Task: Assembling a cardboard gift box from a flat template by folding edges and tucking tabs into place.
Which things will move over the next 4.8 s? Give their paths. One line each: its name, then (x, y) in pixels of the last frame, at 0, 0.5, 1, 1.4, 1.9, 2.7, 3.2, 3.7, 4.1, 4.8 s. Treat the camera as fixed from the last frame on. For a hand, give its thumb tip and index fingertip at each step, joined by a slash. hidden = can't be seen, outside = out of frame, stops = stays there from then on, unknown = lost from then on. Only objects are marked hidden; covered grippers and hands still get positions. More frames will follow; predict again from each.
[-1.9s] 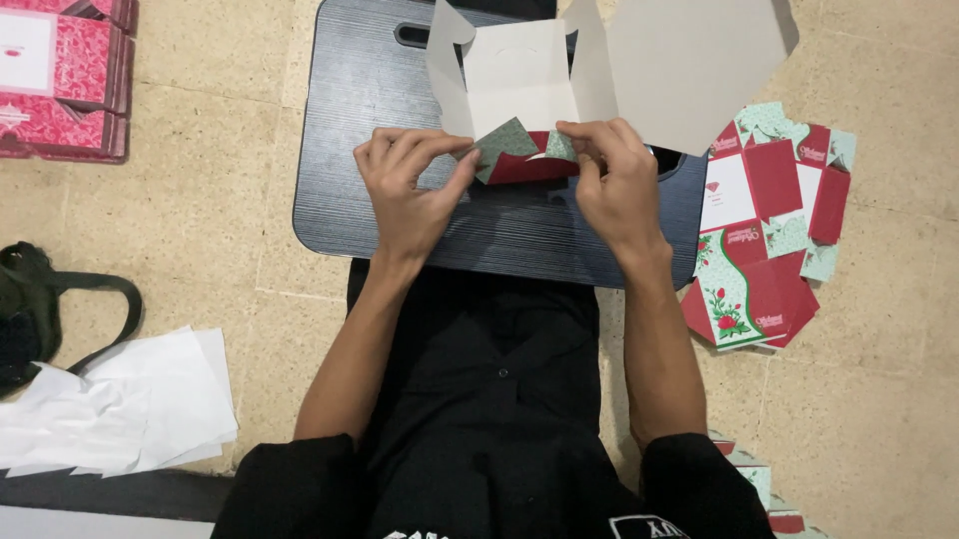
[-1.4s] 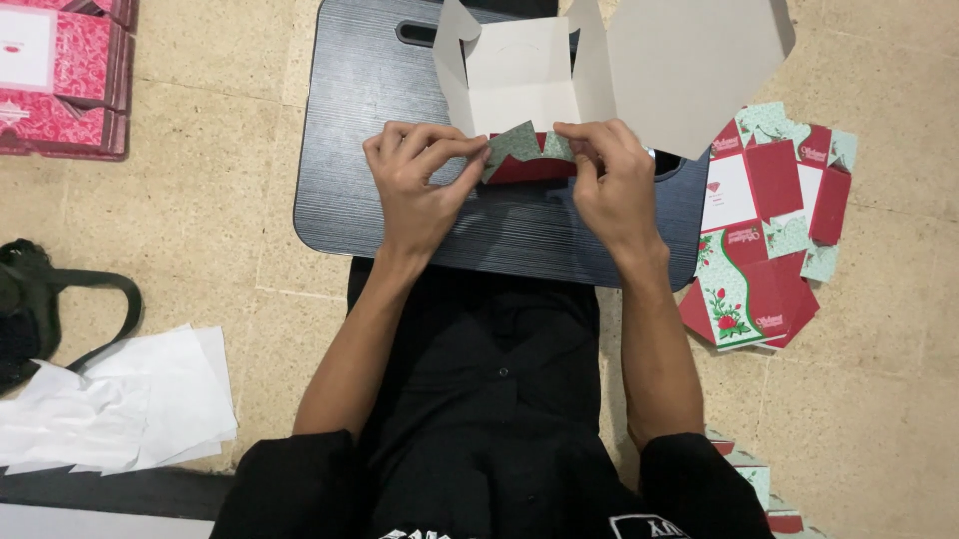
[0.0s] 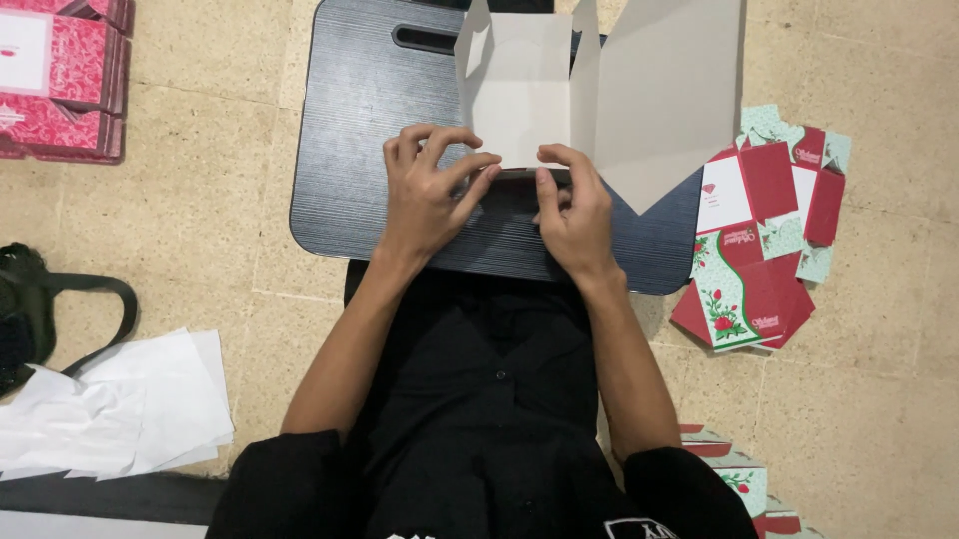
red and green floral cardboard gift box: (536, 96) (526, 97) (500, 116) (498, 124) (496, 154) (515, 158) (509, 128) (512, 114) (518, 99) (525, 89)
left hand: (499, 167)/(497, 163) (513, 184)/(507, 183) (576, 240)/(554, 201) (521, 189)/(514, 175) (493, 181)/(491, 164) (458, 213)/(475, 207) (447, 211)/(474, 190) (502, 175)/(507, 168) (511, 147)/(504, 158) (535, 111)/(515, 127)
right hand: (545, 168)/(539, 150) (538, 161)/(523, 140) (564, 166)/(525, 142) (519, 208)/(512, 196) (537, 240)/(501, 233) (537, 264)/(540, 219) (549, 205)/(541, 182) (600, 207)/(568, 205) (590, 169)/(595, 142) (613, 134)/(626, 92)

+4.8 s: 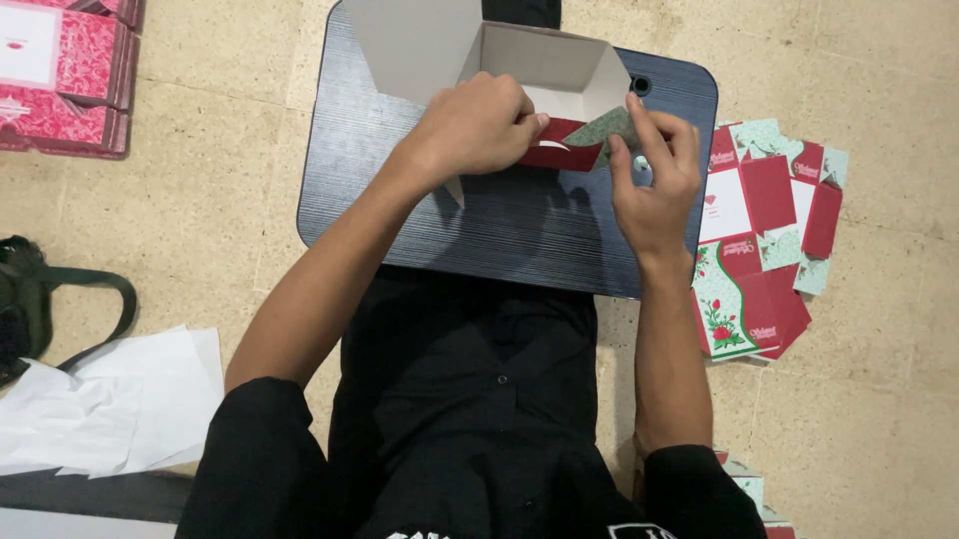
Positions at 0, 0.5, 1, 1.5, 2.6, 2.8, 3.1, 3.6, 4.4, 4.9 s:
red and green floral cardboard gift box: (530, 93) (532, 95) (532, 100) (533, 101) (523, 101) (524, 101) (523, 101) (526, 100) (529, 137) (524, 120)
left hand: (539, 114)/(518, 130) (537, 119)/(519, 139) (536, 124)/(517, 145) (530, 147)/(533, 152) (518, 151)/(516, 156) (519, 157)/(519, 159) (521, 162)/(523, 163) (529, 183)/(533, 158) (477, 226)/(503, 202) (489, 163)/(494, 131)
right hand: (615, 139)/(629, 98) (603, 142)/(608, 99) (594, 155)/(583, 114) (589, 157)/(558, 131) (564, 171)/(556, 158) (560, 171)/(552, 158) (564, 168)/(555, 157) (565, 162)/(553, 140) (563, 180)/(539, 163) (569, 156)/(557, 145)

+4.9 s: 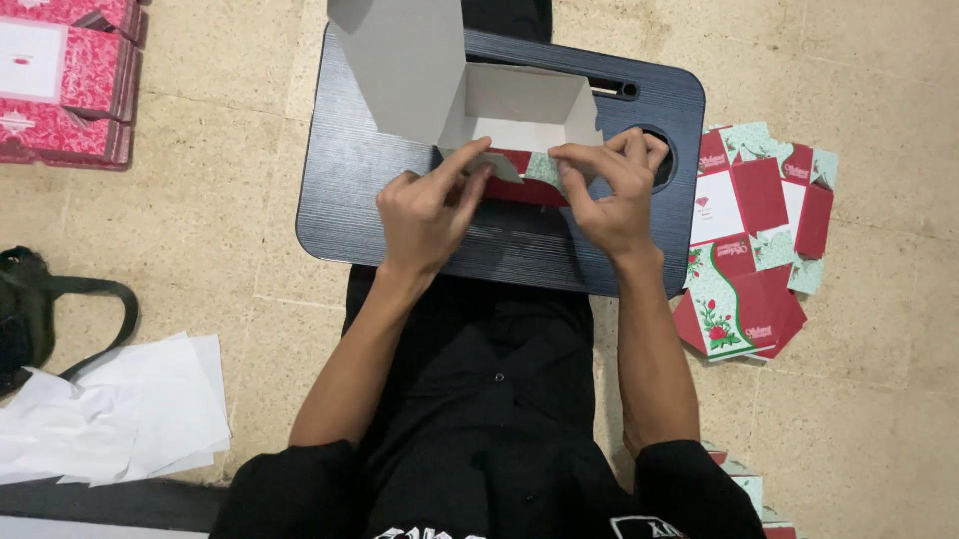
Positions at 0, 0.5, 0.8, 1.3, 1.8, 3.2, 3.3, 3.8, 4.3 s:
red and green floral cardboard gift box: (515, 127) (515, 128) (516, 128) (509, 123) (520, 134) (541, 164) (543, 169) (548, 166) (549, 183)
left hand: (483, 169)/(486, 138) (488, 151)/(482, 122) (492, 160)/(488, 129) (496, 177)/(510, 163) (468, 141)/(478, 123) (496, 146)/(519, 121) (498, 147)/(509, 106) (474, 96)/(431, 17) (500, 221)/(476, 148)
right hand: (561, 161)/(548, 150) (563, 155)/(551, 145) (558, 159)/(546, 148) (536, 172)/(523, 158) (480, 233)/(467, 208) (582, 177)/(653, 131) (585, 176)/(651, 133) (651, 139)/(711, 92) (575, 211)/(654, 169)

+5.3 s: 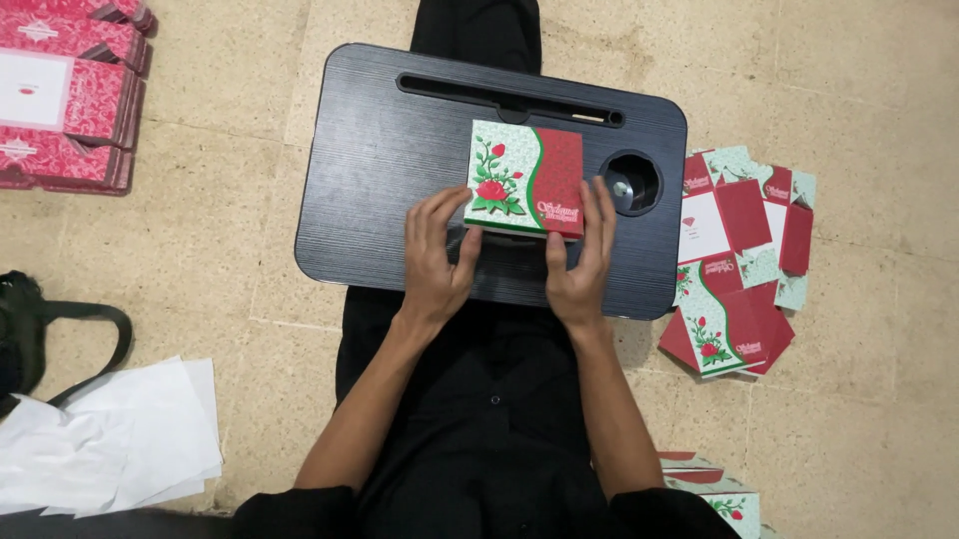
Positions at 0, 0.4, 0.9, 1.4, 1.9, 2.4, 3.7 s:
red and green floral cardboard gift box: (524, 180) (522, 174) (520, 173) (522, 173) (523, 173) (522, 173) (521, 158)
left hand: (481, 230)/(471, 191) (482, 225)/(472, 191) (482, 225)/(477, 197) (480, 223)/(487, 204) (482, 225)/(487, 209) (498, 210)/(490, 172) (483, 160)/(463, 102)
right hand: (552, 233)/(584, 183) (547, 226)/(543, 192) (547, 226)/(542, 193) (525, 231)/(541, 194) (534, 228)/(539, 195) (539, 219)/(552, 186) (562, 158)/(578, 114)

